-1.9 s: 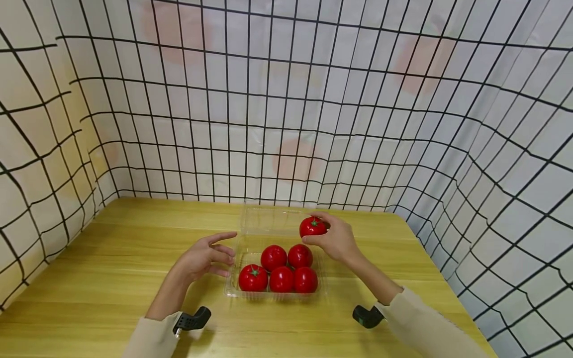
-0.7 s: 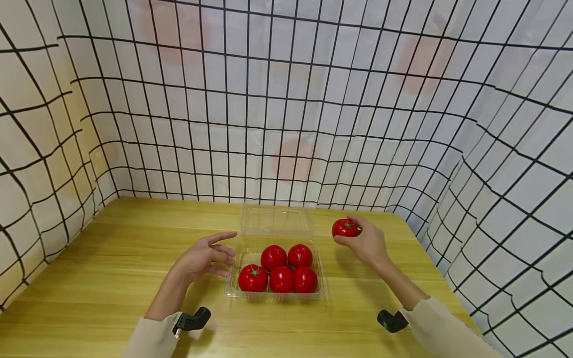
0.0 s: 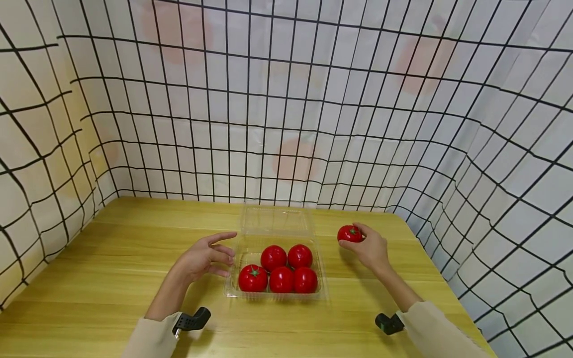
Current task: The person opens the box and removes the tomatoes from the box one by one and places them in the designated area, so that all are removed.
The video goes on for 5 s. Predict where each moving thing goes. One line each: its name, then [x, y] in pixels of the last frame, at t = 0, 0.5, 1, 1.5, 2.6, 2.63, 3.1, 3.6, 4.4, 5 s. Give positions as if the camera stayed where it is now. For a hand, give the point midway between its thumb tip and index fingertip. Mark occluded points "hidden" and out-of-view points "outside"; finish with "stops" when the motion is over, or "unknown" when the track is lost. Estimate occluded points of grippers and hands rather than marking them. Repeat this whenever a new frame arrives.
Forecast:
red tomato: [350, 237] [350, 236] [345, 235] [341, 233] stops
right hand: [351, 231] [351, 230] [347, 229] [343, 227] [339, 228] [339, 228] [340, 228] [341, 223] [330, 218] [306, 227]

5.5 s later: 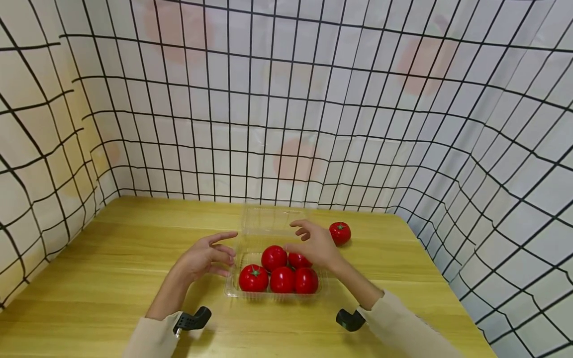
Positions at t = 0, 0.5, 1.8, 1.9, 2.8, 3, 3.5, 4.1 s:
right hand: [291, 235] [278, 242] [270, 253] stops

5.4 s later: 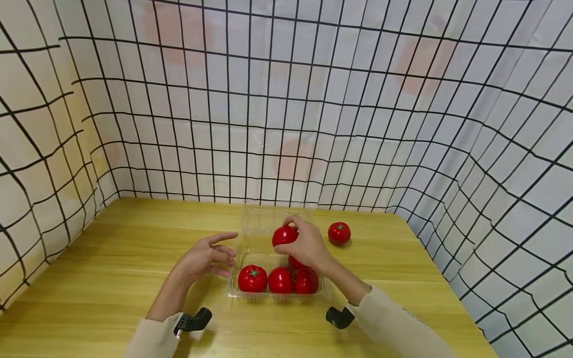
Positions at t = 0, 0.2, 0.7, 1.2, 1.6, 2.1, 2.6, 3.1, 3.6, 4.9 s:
red tomato: [286, 239] [286, 242] [288, 239] [286, 240] [286, 238] [289, 240] [289, 239] [291, 239] [292, 240] [330, 237]
right hand: [283, 237] [285, 240] [284, 237] [284, 236] [285, 234] [289, 237] [287, 238] [290, 238] [289, 236] [327, 234]

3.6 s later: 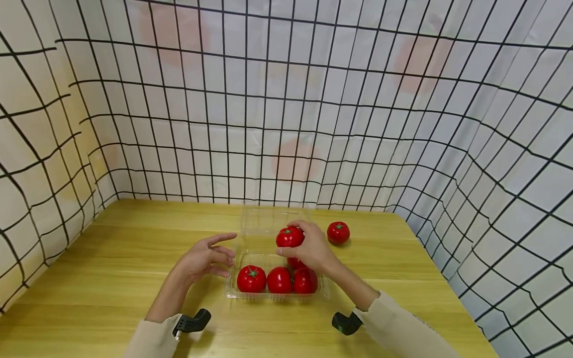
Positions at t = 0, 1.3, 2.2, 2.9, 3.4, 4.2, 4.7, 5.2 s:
red tomato: [290, 240] [329, 237] [355, 237] [364, 232] stops
right hand: [287, 236] [325, 233] [355, 234] [364, 228] stops

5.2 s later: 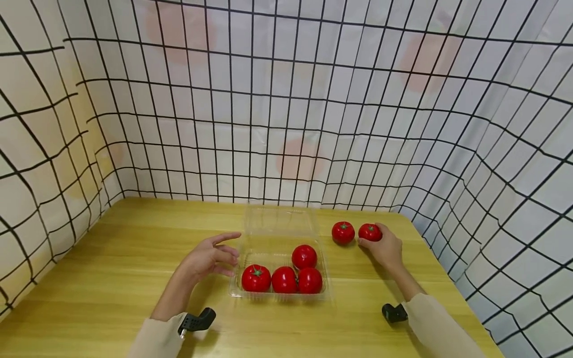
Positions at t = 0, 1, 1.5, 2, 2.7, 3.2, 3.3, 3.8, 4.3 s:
right hand: [371, 230] [371, 229] [375, 227] [370, 218] [340, 220] [320, 231] [317, 233] [306, 242] [304, 247]

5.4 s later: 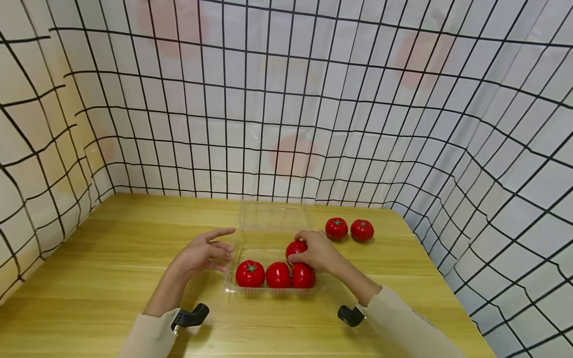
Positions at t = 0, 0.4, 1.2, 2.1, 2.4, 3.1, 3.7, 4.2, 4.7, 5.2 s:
red tomato: [297, 253] [297, 253] [297, 252] [297, 252] [297, 252] [292, 247] [293, 243] stops
right hand: [296, 249] [295, 249] [295, 251] [295, 251] [295, 250] [291, 244] [291, 238] [291, 240] [289, 238] [286, 237]

